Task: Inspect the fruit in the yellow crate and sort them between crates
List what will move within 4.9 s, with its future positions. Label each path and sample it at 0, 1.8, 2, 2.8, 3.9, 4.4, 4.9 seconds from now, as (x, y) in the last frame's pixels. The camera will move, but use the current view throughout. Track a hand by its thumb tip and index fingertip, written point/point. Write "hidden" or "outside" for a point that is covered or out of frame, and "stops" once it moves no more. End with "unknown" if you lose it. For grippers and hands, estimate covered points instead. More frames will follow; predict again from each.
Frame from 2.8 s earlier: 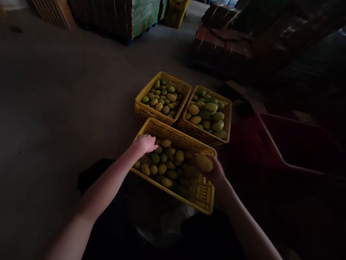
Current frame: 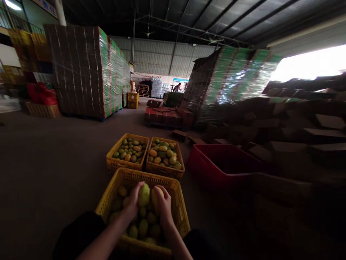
round yellow fruit: (156, 198) (156, 186) stops
pale yellow-green fruit: (143, 195) (133, 181) (134, 182) (133, 185) (139, 186) (140, 189) (137, 187)
left hand: (142, 181)/(143, 184) (130, 175)/(137, 174) (132, 175)/(139, 175) (132, 176)/(138, 178) (137, 176)/(142, 180) (138, 177)/(139, 179) (137, 176)/(142, 180)
right hand: (155, 188)/(155, 189) (157, 181)/(156, 181) (157, 180)/(156, 181) (158, 180)/(156, 179) (156, 178)/(153, 183) (155, 179)/(152, 183) unknown

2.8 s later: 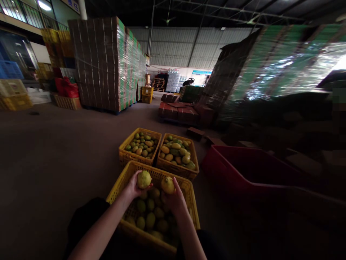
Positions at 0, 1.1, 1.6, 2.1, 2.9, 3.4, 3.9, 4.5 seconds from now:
round yellow fruit: (168, 185) (166, 185) (166, 185) (166, 184) (168, 182) (170, 188) (160, 196) (161, 195)
pale yellow-green fruit: (144, 180) (149, 182) (150, 184) (148, 183) (153, 178) (151, 182) (147, 181) (155, 180)
left hand: (143, 171)/(149, 173) (148, 171)/(153, 176) (149, 173)/(150, 175) (148, 171)/(154, 176) (156, 181)/(154, 168) (151, 172)/(152, 170) (149, 169)/(148, 172) (149, 167)/(148, 168)

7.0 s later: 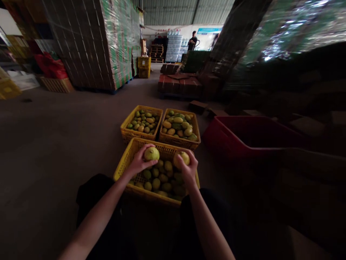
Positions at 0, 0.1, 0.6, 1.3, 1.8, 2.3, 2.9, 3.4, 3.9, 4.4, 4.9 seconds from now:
round yellow fruit: (182, 160) (173, 166) (173, 162) (169, 159) (176, 160) (180, 160) (177, 162) (172, 156) (177, 156) (173, 151) (172, 156)
pale yellow-green fruit: (151, 155) (156, 162) (148, 158) (148, 154) (146, 151) (147, 154) (148, 154) (147, 144) (144, 144) (157, 151) (151, 152)
left hand: (158, 162)/(155, 148) (163, 171)/(162, 155) (148, 148)/(154, 150) (145, 147)/(150, 146) (143, 143)/(148, 142) (148, 148)/(148, 145) (148, 147)/(149, 145) (143, 142)/(148, 140) (139, 137)/(147, 137) (165, 159)/(160, 145) (150, 142)/(160, 145)
right hand: (175, 155)/(178, 152) (166, 164)/(169, 158) (176, 150)/(171, 153) (172, 153)/(169, 151) (180, 153)/(177, 152) (182, 155)/(182, 154) (175, 154)/(175, 153) (175, 155)/(173, 150) (181, 150)/(175, 150) (168, 158)/(175, 148) (173, 155)/(173, 148)

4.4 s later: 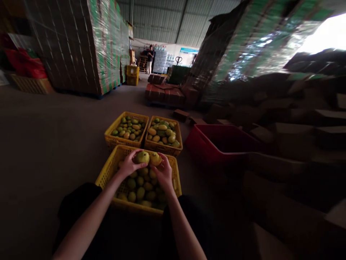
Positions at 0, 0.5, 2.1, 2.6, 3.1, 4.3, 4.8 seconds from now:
round yellow fruit: (155, 159) (153, 165) (117, 160) (128, 176) (160, 142) (161, 139) (161, 139)
pale yellow-green fruit: (142, 158) (136, 159) (114, 133) stops
left hand: (147, 167)/(144, 153) (134, 150)/(143, 153) (112, 154)/(116, 151) (128, 171)/(131, 171) (162, 141)/(161, 139) (122, 190)/(123, 191) (123, 188)/(123, 190)
right hand: (151, 166)/(157, 155) (155, 163)/(155, 156) (135, 156)/(133, 154) (186, 157)/(186, 153) (190, 158)/(190, 157) (149, 186)/(148, 184) (149, 175)/(154, 171)

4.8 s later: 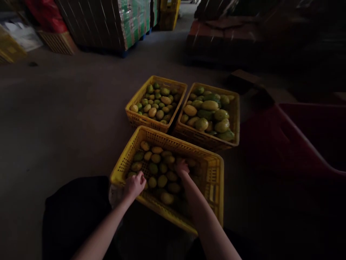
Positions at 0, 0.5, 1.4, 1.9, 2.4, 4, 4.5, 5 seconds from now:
large bumpy green fruit: hidden (179, 162) (274, 196) (276, 197) (245, 180) (161, 183) (164, 191) (173, 186)
small bumpy green fruit: hidden hidden hidden hidden (168, 149) (143, 173) (145, 180) hidden
left hand: (143, 177)/(143, 177) (142, 176)/(142, 177) (150, 185)/(153, 184) unknown
right hand: (175, 164)/(183, 160) (177, 157)/(178, 156) (291, 187)/(275, 176) (291, 184)/(278, 180) (256, 169)/(249, 170) (172, 170)/(170, 174) (176, 179)/(167, 178) (188, 172)/(178, 180)

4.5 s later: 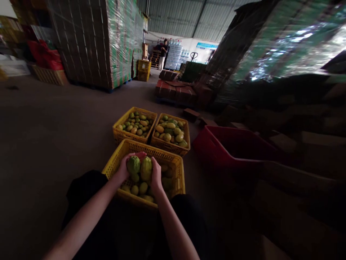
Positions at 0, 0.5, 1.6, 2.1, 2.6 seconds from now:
large bumpy green fruit: (146, 168) (151, 168) (155, 165) (154, 165) hidden
small bumpy green fruit: (134, 165) hidden (146, 166) (140, 163) (134, 161)
right hand: (152, 157)/(148, 161) (159, 156)/(154, 164) (161, 160)/(156, 158) (158, 156)/(155, 159) unknown

